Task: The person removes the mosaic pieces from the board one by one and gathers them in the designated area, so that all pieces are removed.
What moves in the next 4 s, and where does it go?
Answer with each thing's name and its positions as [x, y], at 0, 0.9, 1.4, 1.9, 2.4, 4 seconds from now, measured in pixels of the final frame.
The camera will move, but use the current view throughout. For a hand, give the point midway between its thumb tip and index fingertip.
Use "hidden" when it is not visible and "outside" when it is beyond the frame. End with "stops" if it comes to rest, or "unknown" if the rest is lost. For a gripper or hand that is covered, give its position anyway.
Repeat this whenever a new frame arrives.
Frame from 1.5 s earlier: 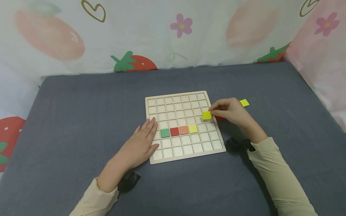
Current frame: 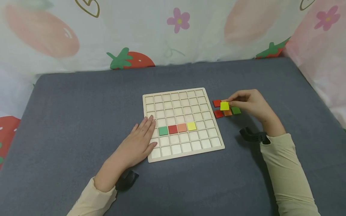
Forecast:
yellow square tile: [224, 106] [235, 104] [240, 104] [243, 105] [246, 107] [245, 108]
right hand: [222, 103] [231, 101] [236, 101] [239, 101] [242, 103] [241, 104]

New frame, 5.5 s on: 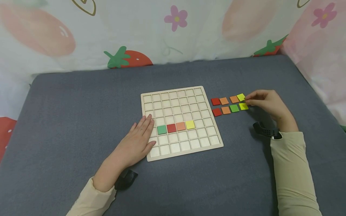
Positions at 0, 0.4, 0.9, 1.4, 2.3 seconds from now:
right hand: [239, 101] [235, 101] [231, 102] [224, 103] [206, 110]

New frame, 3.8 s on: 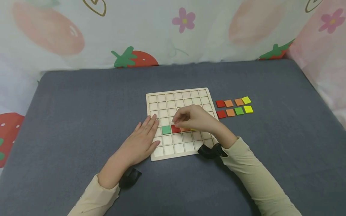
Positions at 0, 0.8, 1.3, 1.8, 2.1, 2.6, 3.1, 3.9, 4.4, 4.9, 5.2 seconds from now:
green square tile: [167, 130] [167, 130] [167, 130] [166, 130] [166, 130] [166, 132] [167, 132] [180, 130] [189, 129] [198, 127] [200, 127]
right hand: [173, 124] [167, 126] [166, 129] [166, 128] [166, 127] [166, 128] [167, 127] [180, 125] [188, 125] [196, 124] [198, 123]

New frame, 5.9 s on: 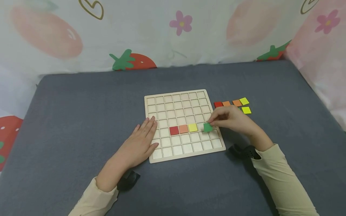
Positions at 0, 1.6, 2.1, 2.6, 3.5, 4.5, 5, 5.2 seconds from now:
green square tile: [208, 128] [224, 126] stops
right hand: [205, 124] [220, 121] [219, 121] [220, 121] [220, 121] [217, 119] [212, 119] [209, 121]

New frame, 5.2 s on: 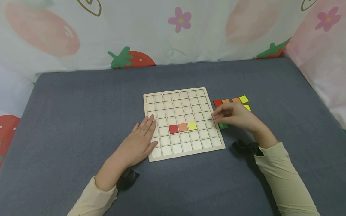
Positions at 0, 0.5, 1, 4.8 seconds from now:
right hand: [209, 119] [197, 120] [184, 120] [173, 126]

